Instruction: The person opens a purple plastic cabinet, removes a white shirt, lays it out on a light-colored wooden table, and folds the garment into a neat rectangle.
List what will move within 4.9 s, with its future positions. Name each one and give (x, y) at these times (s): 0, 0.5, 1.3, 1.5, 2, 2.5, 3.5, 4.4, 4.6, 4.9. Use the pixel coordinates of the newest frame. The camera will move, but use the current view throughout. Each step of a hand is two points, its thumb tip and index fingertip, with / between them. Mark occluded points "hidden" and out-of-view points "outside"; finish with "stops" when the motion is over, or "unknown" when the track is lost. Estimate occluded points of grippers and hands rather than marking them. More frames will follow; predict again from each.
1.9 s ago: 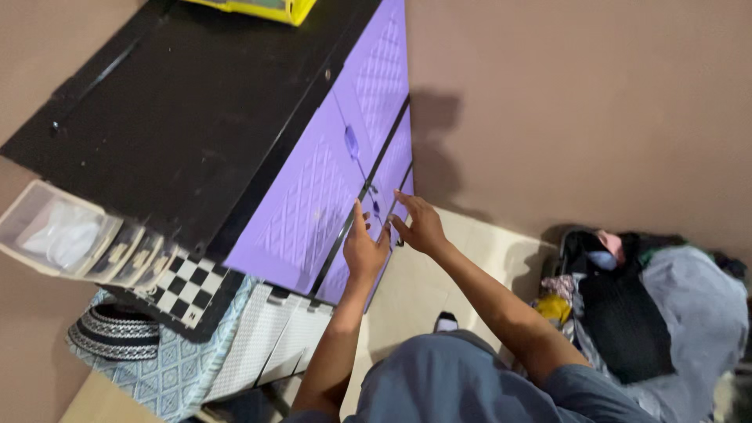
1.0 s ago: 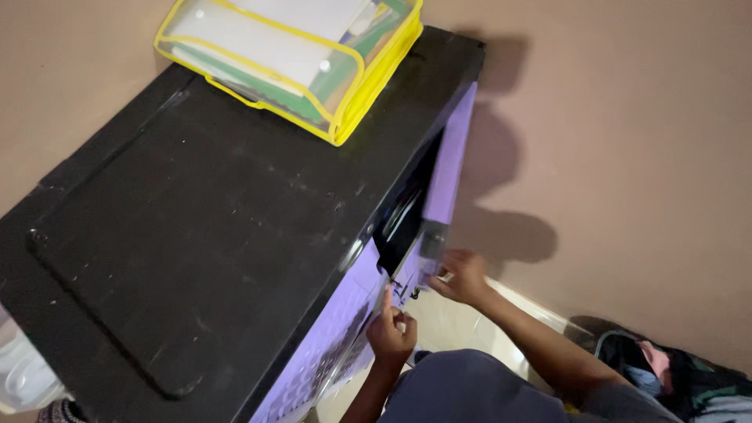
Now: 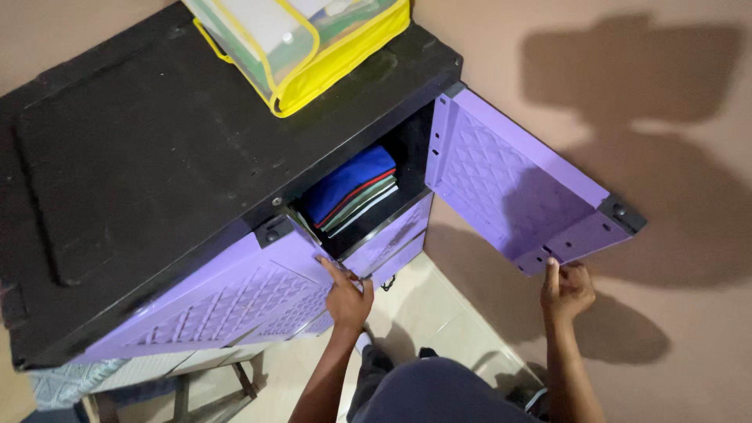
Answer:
purple plastic cabinet door: (523, 186) (527, 159) (547, 163) stops
purple plastic cabinet door: (223, 300) (213, 343) outside outside (21, 390) (37, 377) stops
folded dark gray garment: hidden outside outside outside outside (63, 411) outside (227, 422) (255, 383) (287, 313)
left hand: (366, 280)/(317, 259) (353, 367)/(339, 346) outside outside outside outside outside outside/(172, 395) (213, 400)/(198, 356) (245, 333)/(228, 287)
right hand: (549, 256)/(556, 267) (547, 240)/(557, 261) outside outside outside outside/(44, 398) outside/(122, 422) outside/(290, 401) (319, 380)/(326, 352) (354, 302)/(356, 273)

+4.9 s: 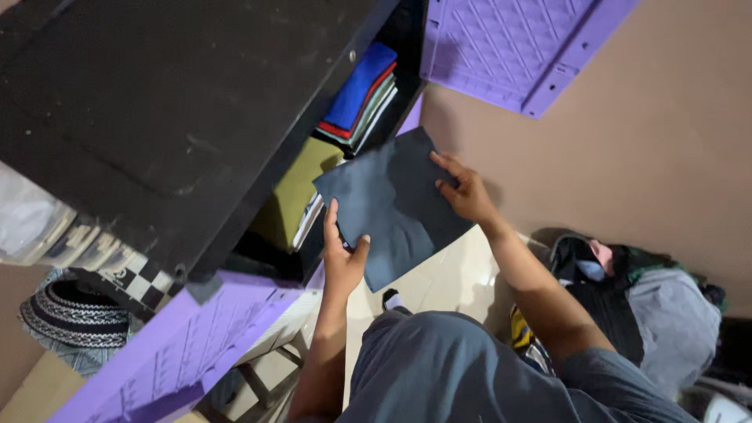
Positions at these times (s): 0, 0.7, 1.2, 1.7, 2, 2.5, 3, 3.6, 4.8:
purple plastic cabinet door: (517, 41) (517, 41) (517, 41) (517, 41) (517, 41) (517, 41) (517, 41) hidden (433, 62)
purple plastic cabinet door: (188, 352) (188, 352) (188, 352) (188, 352) (188, 352) (188, 352) (188, 352) (188, 339) (393, 257)
folded dark gray garment: (392, 207) (386, 86) (362, 93) (357, 90) (363, 82) (368, 77) (385, 73) stops
left hand: (366, 236)/(334, 202) (323, 98)/(308, 92) (301, 119)/(288, 118) (299, 120)/(286, 120) (339, 91)/(324, 91) (355, 91)/(336, 104) (340, 286)/(307, 302) (132, 405)/(72, 411) (485, 288)/(463, 255)
right hand: (439, 182)/(434, 153) (387, 13)/outside (342, 12)/(330, 13) (343, 33)/(332, 20) (347, 63)/(335, 53) (357, 72)/(351, 63) (494, 98)/(491, 89) unknown

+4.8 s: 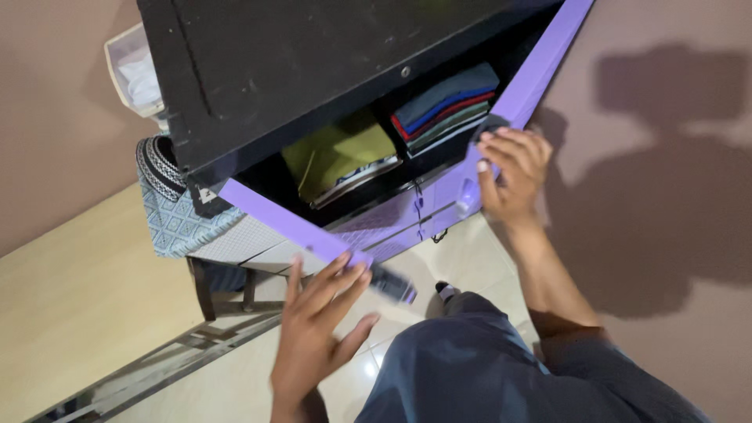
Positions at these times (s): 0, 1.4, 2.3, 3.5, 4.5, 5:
purple plastic cabinet door: (523, 106) (485, 92) hidden hidden hidden hidden
purple plastic cabinet door: (311, 241) (315, 194) (306, 199) hidden hidden hidden
left hand: (374, 315)/(367, 274) (395, 241)/(366, 215) (210, 382)/(156, 395) outside outside outside
right hand: (483, 161)/(482, 149) (397, 198)/(394, 169) (201, 333)/(170, 319) outside outside outside

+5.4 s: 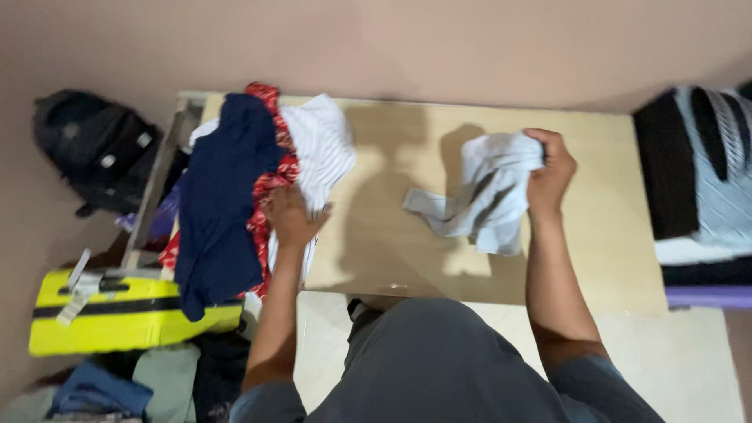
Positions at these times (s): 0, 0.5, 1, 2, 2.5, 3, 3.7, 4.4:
bluish-white printed T-shirt: (491, 190) (514, 193) (513, 233) (444, 248) (458, 251) (592, 341) (461, 205) (456, 206)
left hand: (337, 208)/(303, 177) (437, 206)/(440, 195) (503, 230)/(506, 192) (436, 234)/(436, 219) (375, 276)/(370, 263) (360, 311)/(357, 285) (379, 145)/(373, 114) (419, 224)/(398, 194)
right hand: (529, 147)/(531, 134) (591, 171)/(598, 153) (616, 187)/(612, 172) (526, 238)/(526, 209) (580, 248)/(579, 230) outside (554, 138)/(585, 110) (510, 215)/(532, 197)

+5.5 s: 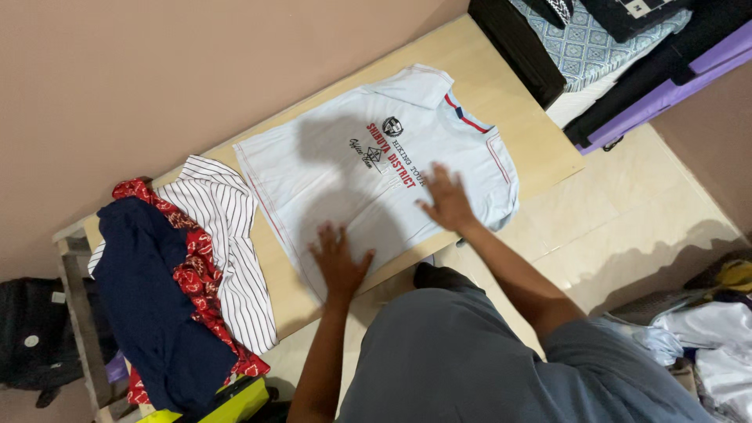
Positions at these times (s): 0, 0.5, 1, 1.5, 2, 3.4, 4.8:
left hand: (370, 251)/(337, 226) (361, 260)/(327, 235) (350, 248)/(317, 229) (361, 216)/(331, 195) (341, 196)/(319, 180) (315, 134)/(290, 122) (348, 219)/(321, 199)
right hand: (423, 201)/(430, 172) (466, 175)/(479, 146) (461, 174)/(475, 144) (402, 189)/(407, 158) (392, 177)/(392, 150) (352, 128)/(348, 107) (443, 162)/(450, 135)

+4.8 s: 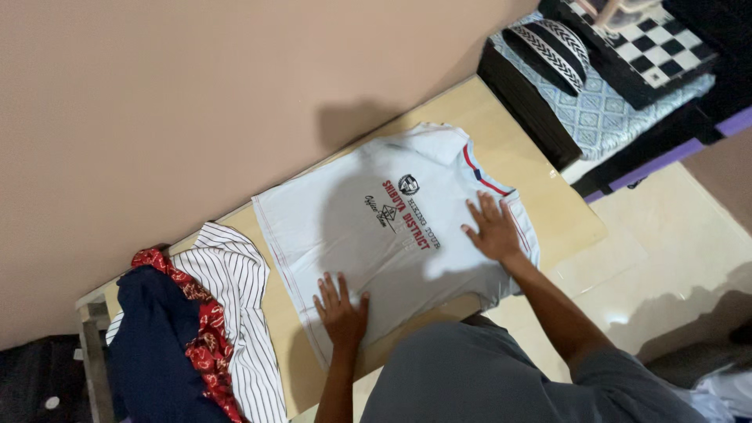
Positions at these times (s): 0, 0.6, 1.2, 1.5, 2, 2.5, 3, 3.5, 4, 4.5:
left hand: (367, 293)/(339, 274) (406, 317)/(385, 292) (384, 349)/(356, 322) (362, 373)/(355, 358) (351, 389)/(349, 377) (320, 337)/(325, 331) (315, 316)/(304, 314) (303, 316)/(297, 319) (304, 315)/(293, 318) (420, 285)/(407, 262)
right hand: (464, 229)/(470, 202) (410, 300)/(406, 269) (497, 261)/(515, 234) (524, 269)/(570, 254) (544, 316)/(548, 318) (538, 234)/(533, 229) (515, 220)/(529, 215) (513, 204)/(521, 202) (512, 203)/(525, 204) (422, 282)/(415, 257)

